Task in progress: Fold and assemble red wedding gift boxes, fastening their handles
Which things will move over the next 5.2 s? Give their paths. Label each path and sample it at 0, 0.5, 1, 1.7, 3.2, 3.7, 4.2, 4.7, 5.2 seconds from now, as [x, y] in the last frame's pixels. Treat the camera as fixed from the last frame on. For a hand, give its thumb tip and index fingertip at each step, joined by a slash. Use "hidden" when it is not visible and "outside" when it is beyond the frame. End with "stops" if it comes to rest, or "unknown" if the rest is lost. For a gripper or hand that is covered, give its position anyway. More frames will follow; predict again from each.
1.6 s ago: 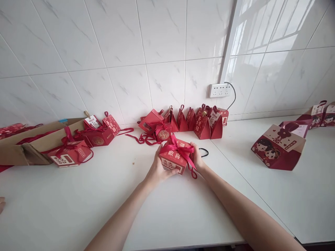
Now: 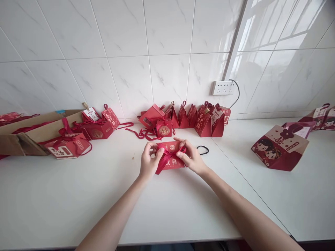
left hand: [162, 146]/[158, 149] [160, 149]/[156, 154] [158, 147]/[155, 156] [159, 148]/[153, 158] [155, 146]/[152, 156] [159, 148]/[156, 156] [157, 148]/[153, 158] stops
right hand: [178, 151]/[181, 151] [176, 147]/[185, 152] [177, 149]/[185, 153] [176, 149]/[185, 154] [179, 147]/[185, 152] [177, 149]/[187, 155] stops

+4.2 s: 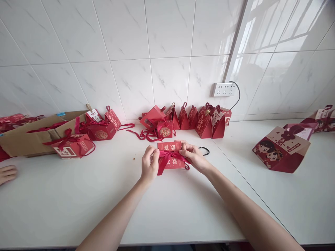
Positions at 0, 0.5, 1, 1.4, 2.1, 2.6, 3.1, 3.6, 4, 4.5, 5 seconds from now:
left hand: [158, 149]/[154, 159] [158, 148]/[153, 159] [159, 149]/[152, 159] [157, 149]/[153, 159] [157, 149]/[153, 159] [158, 149]/[155, 158] [168, 154]/[161, 141] [171, 161]/[163, 144] [167, 163]/[165, 142] [171, 154]/[161, 145] [168, 153]/[158, 143]
right hand: [178, 150]/[188, 155] [178, 150]/[188, 155] [178, 150]/[189, 155] [178, 150]/[189, 155] [179, 150]/[186, 155] [180, 149]/[188, 155] [178, 150]/[184, 156] [180, 146]/[184, 152] [182, 142]/[179, 148] [189, 140]/[183, 148] [174, 160]/[182, 162]

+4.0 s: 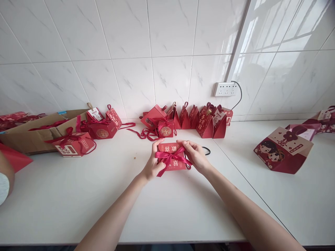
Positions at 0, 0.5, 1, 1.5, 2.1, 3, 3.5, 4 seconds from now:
red gift box with ribbon bow: [172, 157] [170, 155] [166, 153] [167, 153] [168, 153] [168, 151] stops
left hand: [167, 162]/[166, 141] [172, 153]/[162, 144] [168, 153]/[159, 142] [168, 153]/[159, 143] [161, 148]/[155, 142] [160, 146]/[156, 148] [159, 144]/[158, 151] [159, 146]/[161, 150]
right hand: [183, 141]/[180, 147] [190, 140]/[184, 147] [175, 159]/[183, 161] [177, 161]/[186, 161] [176, 148]/[178, 153] [177, 147]/[181, 154] [181, 143]/[182, 153] [183, 141]/[182, 151]

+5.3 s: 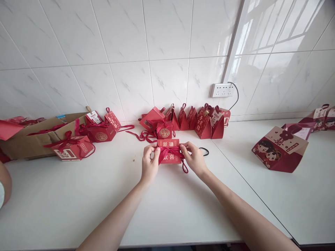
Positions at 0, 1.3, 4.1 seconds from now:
left hand: [158, 148]/[158, 154] [171, 161]/[168, 166] unknown
right hand: [181, 144]/[182, 151] [168, 162]/[185, 139] unknown

